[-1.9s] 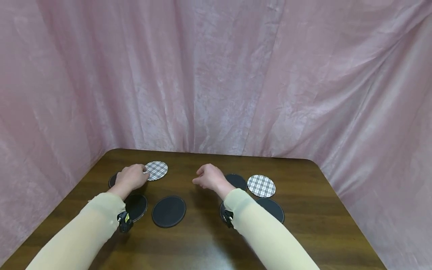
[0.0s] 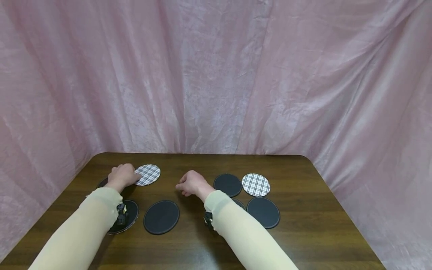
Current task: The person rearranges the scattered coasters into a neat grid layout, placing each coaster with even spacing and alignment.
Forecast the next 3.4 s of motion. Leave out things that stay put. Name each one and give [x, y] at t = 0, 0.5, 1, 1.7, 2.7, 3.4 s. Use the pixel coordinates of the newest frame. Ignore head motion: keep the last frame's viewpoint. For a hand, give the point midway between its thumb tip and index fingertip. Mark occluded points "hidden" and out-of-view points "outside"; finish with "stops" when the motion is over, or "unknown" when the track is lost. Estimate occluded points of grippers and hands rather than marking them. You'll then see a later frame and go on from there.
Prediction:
white plaid coaster: [146, 175] [155, 176] [163, 178] [168, 180] [172, 181] [182, 174]
left hand: [136, 176] [144, 179] [151, 180] [158, 182] [157, 181] [167, 173]
right hand: [177, 186] [176, 185] [177, 184] [177, 187] [183, 181] [194, 171]

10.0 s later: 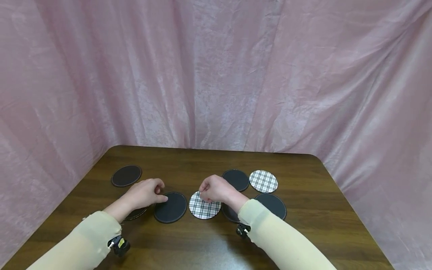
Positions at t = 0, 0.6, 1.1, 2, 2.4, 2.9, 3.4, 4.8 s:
black round coaster: [133, 205] [133, 205] [133, 205] [133, 205] [133, 205] [132, 204] [132, 204] [153, 184]
left hand: [165, 194] [148, 189] [129, 193] [115, 209] [116, 209] [116, 210] [116, 210] [136, 186]
right hand: [200, 195] [187, 194] [178, 193] [158, 196] [152, 198] [148, 200] [148, 201] [167, 179]

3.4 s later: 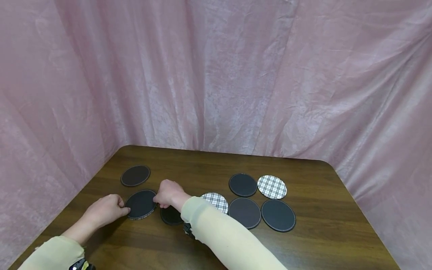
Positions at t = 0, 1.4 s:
black round coaster: [140, 204] [161, 185]
left hand: [125, 209] [144, 187]
right hand: [156, 201] [174, 180]

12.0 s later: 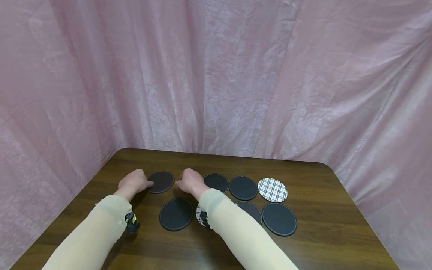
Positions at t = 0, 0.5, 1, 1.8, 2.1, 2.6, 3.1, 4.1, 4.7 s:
dark brown round coaster: [160, 182] [164, 183] [166, 183] [177, 174] [181, 174] [185, 179] [186, 180] stops
left hand: [147, 186] [151, 186] [153, 185] [163, 174] [165, 175] [171, 179] [171, 182] [169, 183] [163, 195]
right hand: [176, 183] [178, 186] [176, 186] [189, 172] [193, 172] [198, 175] [198, 178] [199, 178] [200, 187]

